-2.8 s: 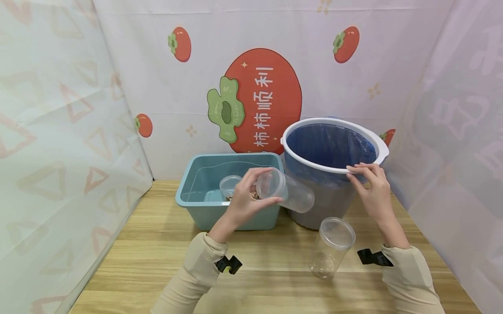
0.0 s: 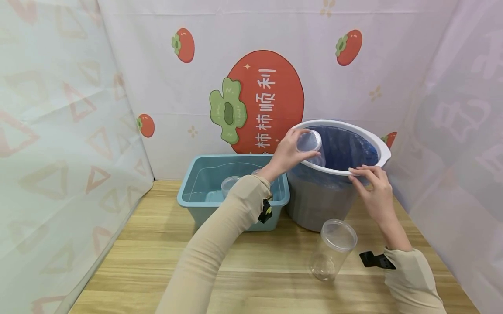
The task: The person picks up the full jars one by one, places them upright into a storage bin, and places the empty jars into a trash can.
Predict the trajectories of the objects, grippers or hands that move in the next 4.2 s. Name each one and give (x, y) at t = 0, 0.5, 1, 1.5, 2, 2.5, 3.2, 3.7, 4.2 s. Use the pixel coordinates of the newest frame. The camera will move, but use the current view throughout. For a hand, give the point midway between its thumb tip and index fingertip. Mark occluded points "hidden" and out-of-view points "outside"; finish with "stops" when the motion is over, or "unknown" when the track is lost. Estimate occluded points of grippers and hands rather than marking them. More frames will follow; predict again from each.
left hand: (316, 143) (318, 149) (310, 158) (317, 177) (324, 200) (330, 219) (336, 233) (340, 238) (342, 242)

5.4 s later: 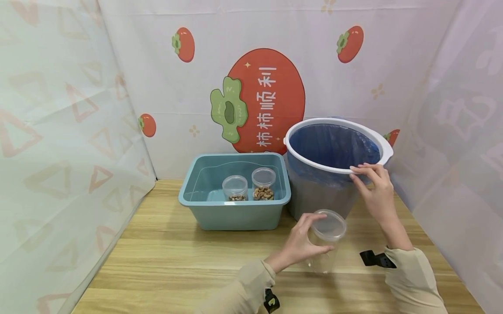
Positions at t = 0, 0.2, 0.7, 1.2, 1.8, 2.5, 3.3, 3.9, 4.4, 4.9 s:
large empty clear plastic jar: (326, 242) (322, 239) (313, 230) (299, 210) (280, 188) (271, 153) (283, 119) (294, 123) (303, 132) (307, 140)
left hand: (331, 235) (328, 232) (317, 223) (297, 203) (270, 179) (252, 141) (269, 106) (288, 110) (298, 121) (304, 131)

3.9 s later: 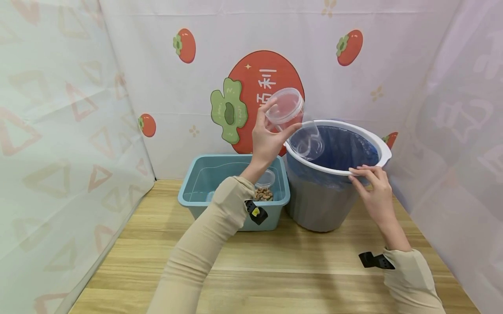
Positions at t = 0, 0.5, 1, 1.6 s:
large empty clear plastic jar: (295, 125) (303, 133) (307, 142) (311, 148)
left hand: (288, 111) (298, 122) (304, 133) (310, 142)

